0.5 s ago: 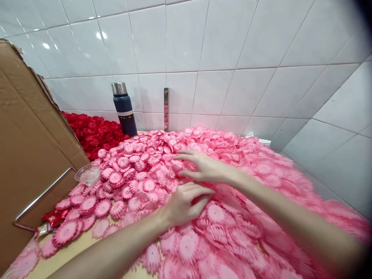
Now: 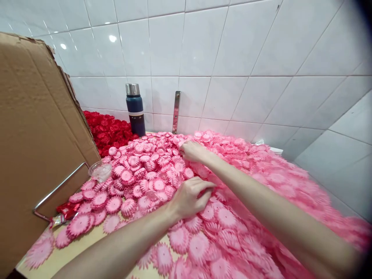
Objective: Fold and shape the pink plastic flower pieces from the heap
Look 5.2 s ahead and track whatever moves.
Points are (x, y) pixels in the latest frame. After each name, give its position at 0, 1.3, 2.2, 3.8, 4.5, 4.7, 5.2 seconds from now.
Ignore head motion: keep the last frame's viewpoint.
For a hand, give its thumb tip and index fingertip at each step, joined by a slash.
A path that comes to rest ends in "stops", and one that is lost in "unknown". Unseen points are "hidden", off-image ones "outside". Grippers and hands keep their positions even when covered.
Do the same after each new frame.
pink plastic flower piece: hidden (189, 149) (208, 171) hidden hidden hidden hidden
pink plastic flower piece: hidden hidden hidden hidden (211, 170) (209, 171) (203, 172)
left hand: (213, 190)/(220, 188) (209, 185)/(217, 184) (209, 184)/(206, 166) (202, 176)/(204, 166) (206, 175)/(206, 169) (207, 176)/(205, 171) (202, 174)/(201, 172)
right hand: (182, 152)/(182, 155) (187, 154)/(187, 153) (219, 169)/(218, 179) unknown

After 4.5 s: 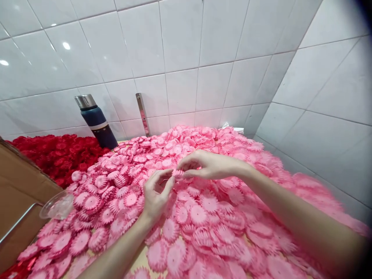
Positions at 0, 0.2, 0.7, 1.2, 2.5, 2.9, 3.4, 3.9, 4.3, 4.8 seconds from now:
pink plastic flower piece stack: hidden hidden hidden hidden hidden hidden hidden (162, 152) (177, 174) (176, 179)
left hand: (175, 179)/(175, 172) (176, 179)/(174, 174) (171, 178)/(169, 176) (176, 180)/(170, 164) (179, 181)/(174, 167) (180, 180)/(180, 171) (174, 178)/(178, 173) (170, 174)/(158, 161) (180, 182)/(178, 168) (176, 180)/(179, 184)
right hand: (182, 178)/(179, 179) (184, 175)/(180, 177) (180, 173)/(177, 177) (175, 174)/(169, 170) (179, 178)/(170, 177) (167, 154)/(165, 154) (146, 151)/(143, 152) (155, 151)/(159, 156) (176, 171)/(180, 181) (180, 176)/(178, 183)

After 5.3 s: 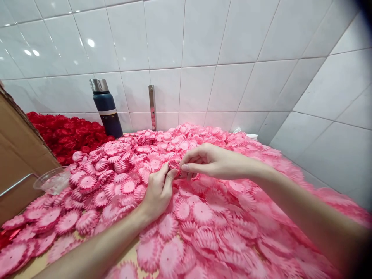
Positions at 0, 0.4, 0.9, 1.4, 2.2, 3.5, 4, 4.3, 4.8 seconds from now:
left hand: (176, 170)/(172, 183) (175, 165)/(176, 174) (175, 165)/(175, 178) (169, 161)/(180, 171) (182, 175)/(183, 166) (181, 175)/(178, 157) (181, 176)/(177, 157) (182, 176)/(179, 157) (183, 178)/(181, 159)
right hand: (184, 169)/(180, 176) (183, 173)/(177, 173) (179, 184)/(179, 174) (174, 180)/(175, 172) (180, 174)/(179, 176) (179, 170)/(179, 165) stops

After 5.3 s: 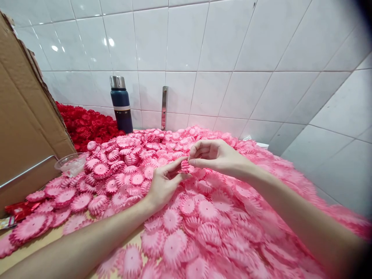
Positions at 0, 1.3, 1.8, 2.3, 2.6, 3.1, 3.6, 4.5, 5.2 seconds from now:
right hand: (191, 163)/(191, 160) (192, 159)/(192, 159) (207, 152)/(209, 151) (195, 164)/(197, 158) (191, 167)/(193, 161) (192, 169)/(194, 161) (193, 170)/(195, 161) (193, 171)/(196, 161) (193, 167)/(198, 159)

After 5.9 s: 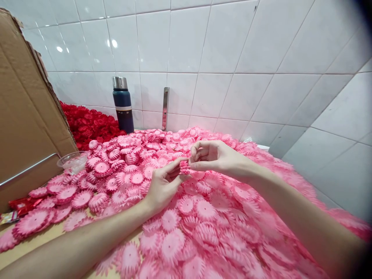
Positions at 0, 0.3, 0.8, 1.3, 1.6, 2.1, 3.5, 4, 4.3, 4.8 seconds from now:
left hand: (192, 177)/(191, 157) (192, 177)/(191, 159) (192, 178)/(192, 156) (190, 175)/(191, 161) (189, 174)/(189, 160) (188, 171)/(187, 157) stops
right hand: (192, 169)/(195, 162) (192, 169)/(196, 162) (192, 170)/(193, 163) (193, 169)/(193, 163) (196, 167)/(195, 162) (198, 162)/(197, 161) (190, 166)/(188, 155) (190, 165)/(188, 156) (192, 166)/(189, 157) (193, 165)/(189, 156)

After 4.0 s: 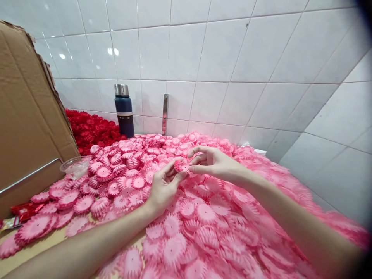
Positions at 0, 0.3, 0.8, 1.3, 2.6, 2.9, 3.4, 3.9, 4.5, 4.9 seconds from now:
left hand: (188, 172)/(187, 161) (188, 173)/(186, 160) (189, 174)/(188, 160) (187, 171)/(185, 158) (189, 173)/(189, 174) stops
right hand: (191, 170)/(188, 161) (193, 171)/(189, 161) (194, 169)/(189, 160) (191, 171)/(190, 161) (189, 174)/(187, 165) stops

